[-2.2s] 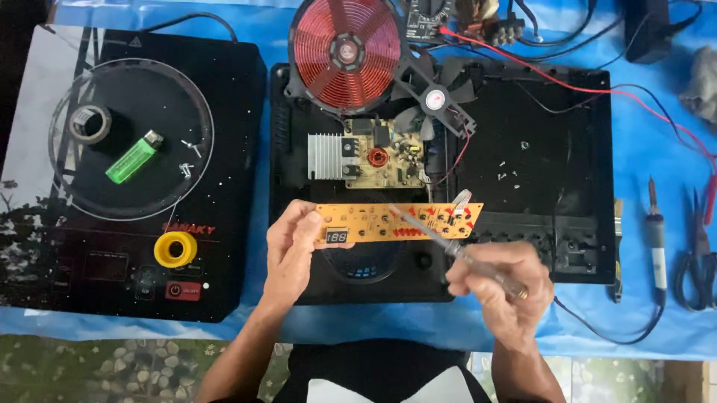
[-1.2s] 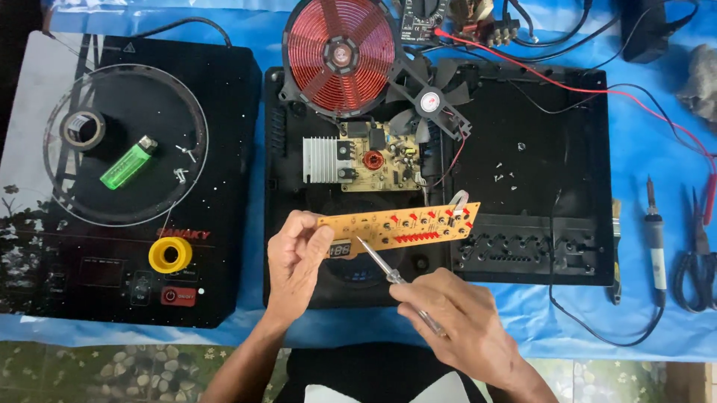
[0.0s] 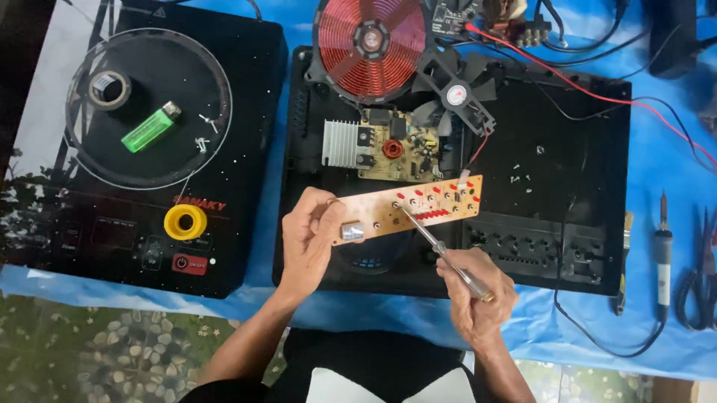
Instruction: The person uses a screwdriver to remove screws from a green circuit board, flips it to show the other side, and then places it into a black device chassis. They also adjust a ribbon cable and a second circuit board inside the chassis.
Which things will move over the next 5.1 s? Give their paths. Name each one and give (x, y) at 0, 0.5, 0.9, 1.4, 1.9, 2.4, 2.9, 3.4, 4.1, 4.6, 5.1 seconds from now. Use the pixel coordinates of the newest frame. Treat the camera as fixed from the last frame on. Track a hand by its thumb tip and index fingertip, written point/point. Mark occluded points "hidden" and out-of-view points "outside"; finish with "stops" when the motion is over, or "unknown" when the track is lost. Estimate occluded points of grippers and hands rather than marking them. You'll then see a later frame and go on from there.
clear-handled screwdriver: (445, 253) (445, 260) (470, 267) (516, 257) (534, 244) (526, 243) (516, 242) (531, 239) (507, 243) (524, 234) (527, 223)
white ribbon cable: (464, 178) (468, 183) (473, 187) (470, 192) (467, 193) (467, 193) (464, 187) (466, 188) (471, 189) (472, 189) (463, 190)
left hand: (341, 208)/(340, 213) (338, 208)/(339, 212) (331, 195)/(330, 199) (340, 189)/(347, 189) (333, 190)/(351, 197) (328, 189)/(345, 202) (327, 190)/(344, 200) (329, 188)/(345, 197) (332, 190)/(352, 198) (324, 190)/(347, 190) (322, 191)/(350, 184)
right hand: (445, 264)/(453, 257) (455, 286)/(454, 266) (488, 284)/(480, 275) (545, 268)/(525, 258) (569, 258)/(549, 247) (559, 254)/(537, 243) (542, 252)/(525, 242) (561, 254)/(544, 242) (496, 250)/(500, 234) (538, 244)/(529, 235) (553, 224)/(533, 216)

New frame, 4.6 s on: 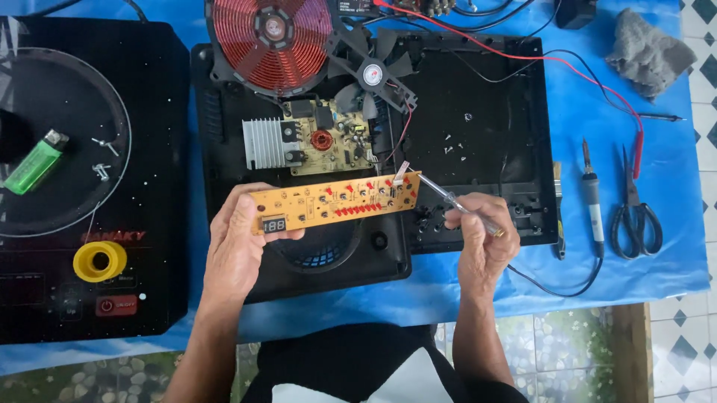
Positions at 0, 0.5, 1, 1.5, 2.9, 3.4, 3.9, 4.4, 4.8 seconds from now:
long yellow and green circuit board: (335, 201) (325, 207) (317, 207) (308, 210) (313, 211) (320, 211) (324, 214) (320, 214) (316, 207)
clear-handled screwdriver: (458, 205) (459, 194) (449, 190) (480, 203) (461, 238) (440, 228) (440, 229) (444, 230) (522, 242)
white ribbon cable: (401, 170) (391, 173) (384, 170) (377, 172) (377, 173) (384, 174) (389, 177) (384, 177) (380, 170)
left hand: (248, 198)/(276, 193) (243, 201)/(276, 186) (229, 192)/(284, 181) (211, 190)/(267, 183) (215, 193)/(268, 185) (219, 196)/(275, 188) (235, 200)/(290, 186) (257, 215)/(299, 191) (226, 191)/(281, 190)
right hand: (472, 213)/(464, 205) (482, 191)/(464, 186) (459, 186)/(450, 183) (515, 201)/(490, 198) (481, 240)/(468, 233) (472, 225)/(454, 224) (468, 225)/(452, 223) (474, 226)/(458, 224) (530, 233)/(519, 237)

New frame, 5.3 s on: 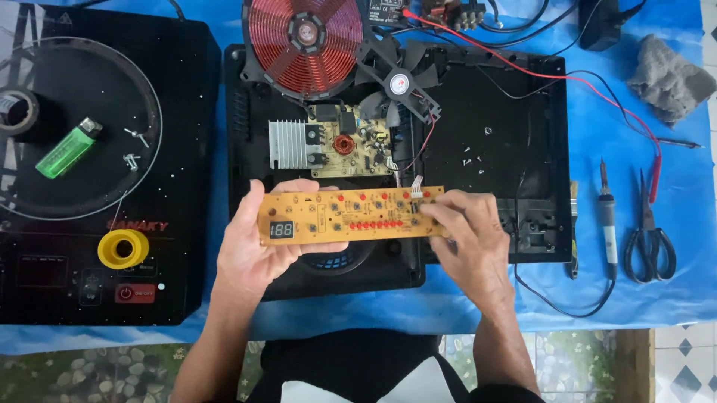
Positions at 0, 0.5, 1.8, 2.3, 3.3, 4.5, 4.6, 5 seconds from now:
long yellow and green circuit board: (353, 215) (378, 184) (358, 172) (318, 188) (395, 176) (534, 212) (531, 213) (522, 220)
clear-handled screwdriver: (444, 232) (482, 192) (472, 174) (417, 254) (498, 179) (614, 244) (612, 245) (596, 253)
white ribbon cable: (416, 184) (406, 201) (398, 196) (395, 189) (429, 209) (460, 193) stops
left hand: (253, 184)/(310, 184) (256, 197)/(289, 180) (259, 202)/(260, 156) (313, 206)/(286, 139) (413, 193)/(421, 129) (452, 204)/(444, 189) (446, 203)/(437, 189) (446, 224)/(442, 200)
right hand: (433, 224)/(425, 207) (445, 182)/(450, 177) (437, 167)/(437, 162) (398, 239)/(396, 228) (462, 197)/(465, 115) (619, 212)/(611, 172) (616, 213)/(608, 175) (612, 216)/(592, 187)

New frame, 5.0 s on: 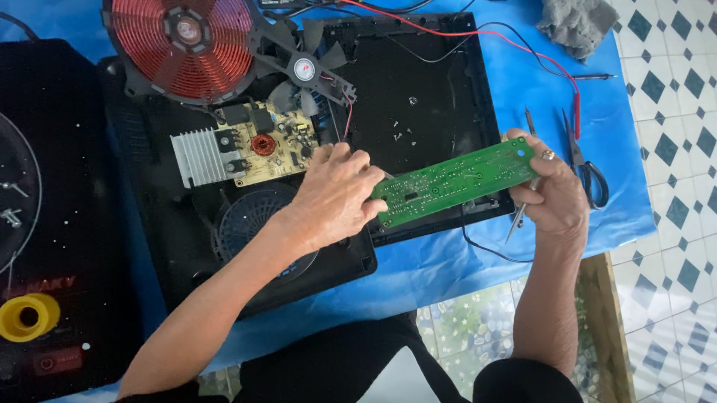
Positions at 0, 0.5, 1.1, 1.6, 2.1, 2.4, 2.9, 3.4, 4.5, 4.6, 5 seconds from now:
long yellow and green circuit board: (454, 182) (447, 167) (449, 193) (437, 202) (441, 202) (440, 204) (431, 204) (438, 203) (437, 205) (437, 205) (445, 203)
clear-handled screwdriver: (527, 199) (523, 193) (524, 212) (525, 221) (521, 195) (522, 193) (518, 190) (483, 212) stops
white ribbon cable: (385, 175) (360, 164) (383, 180) (330, 176) (337, 184) (337, 184) (337, 184) (387, 189) (328, 169) stops
left hand: (382, 203)/(374, 179) (352, 194)/(347, 166) (352, 190)/(372, 174) (388, 239)/(387, 199) (390, 235)/(395, 202) (393, 236)/(401, 204) (388, 237)/(394, 202) (366, 197)/(371, 182) (375, 222)/(381, 197) (378, 225)/(383, 198) (382, 225)/(383, 195)
right hand: (533, 161)/(512, 136) (536, 147)/(510, 125) (522, 180)/(518, 155) (507, 187)/(503, 166) (502, 181)/(504, 166) (498, 179)/(505, 171) (488, 186)/(497, 168) (418, 235)/(424, 182) (415, 237)/(414, 189) (416, 236)/(414, 188) (421, 234)/(416, 186)

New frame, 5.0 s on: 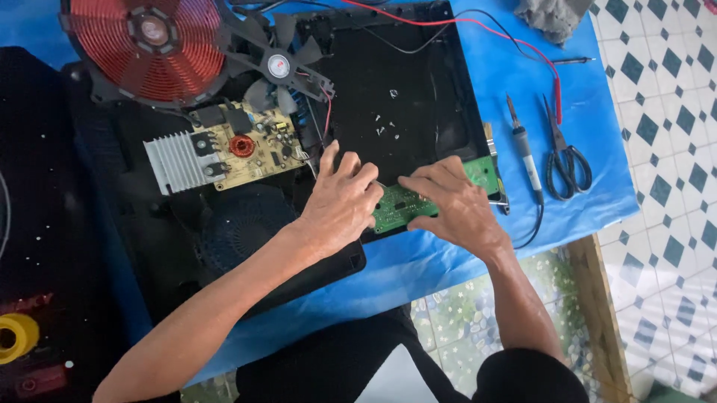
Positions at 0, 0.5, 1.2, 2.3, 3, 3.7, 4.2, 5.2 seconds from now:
long yellow and green circuit board: (432, 196) (437, 189) (438, 177) (414, 192) (424, 194) stops
clear-handled screwdriver: (470, 199) (470, 190) (468, 177) hidden (509, 187) (507, 185) (501, 185) (512, 250)
black soldering iron cord: (516, 247) (516, 247) (516, 247) (516, 247) (516, 247) (516, 247) (516, 247) (493, 235)
white ribbon cable: (313, 168) (336, 171) (374, 177) (334, 172) stops
left hand: (370, 222)/(370, 192) (372, 203)/(369, 181) (372, 201)/(364, 194) (366, 205)/(369, 191) (363, 202)/(371, 195) (367, 205)/(370, 195) (364, 208)/(366, 202) (395, 228)/(397, 187)
right hand: (410, 229)/(403, 181) (405, 217)/(406, 171) (417, 219)/(402, 174) (442, 186)/(449, 160) (488, 178)/(492, 165) (485, 174)/(491, 165) (473, 184)/(479, 164) (474, 243)/(479, 240)

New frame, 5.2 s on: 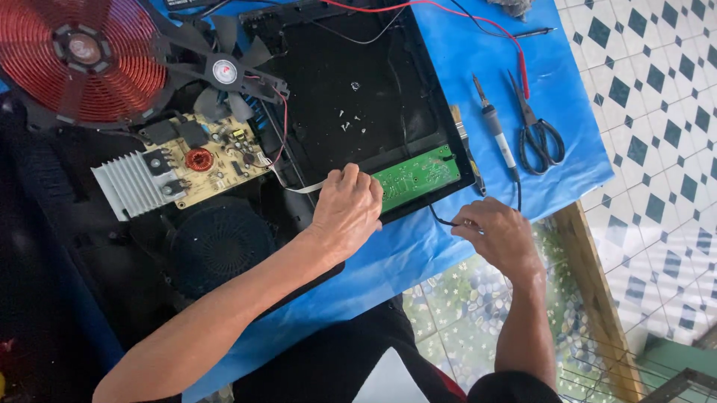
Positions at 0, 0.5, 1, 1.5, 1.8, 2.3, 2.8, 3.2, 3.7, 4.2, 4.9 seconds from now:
long yellow and green circuit board: (397, 185) (403, 184) (400, 182) (408, 180) (424, 165) (413, 176) (406, 178) (404, 181) (407, 178) stops
clear-handled screwdriver: (491, 233) (516, 223) (494, 209) (495, 168) (481, 213) (544, 125) (527, 164) (492, 177) (498, 166) (535, 160) (501, 167)
black soldering iron cord: (462, 225) (476, 212) (461, 208) (478, 216) (467, 213) (521, 115) (506, 143) (531, 208) (491, 201) (512, 142) (483, 140)
left hand: (373, 224)/(369, 183) (374, 208)/(373, 185) (374, 212)/(377, 175) (380, 216)/(384, 169) (383, 206)/(378, 151) (387, 215)/(380, 160) (378, 212)/(377, 158) (379, 218)/(377, 162) (382, 216)/(377, 160) (383, 213)/(380, 161) (376, 213)/(379, 159)
right hand: (453, 230)/(457, 226) (470, 218)/(474, 217) (460, 203)/(464, 197) (471, 157)/(473, 156) (447, 211)/(461, 202) (522, 122)/(527, 118) (506, 144)/(507, 139) (456, 162)/(465, 152) (459, 189)/(464, 149) (507, 146)/(509, 140) (474, 150)/(466, 146)

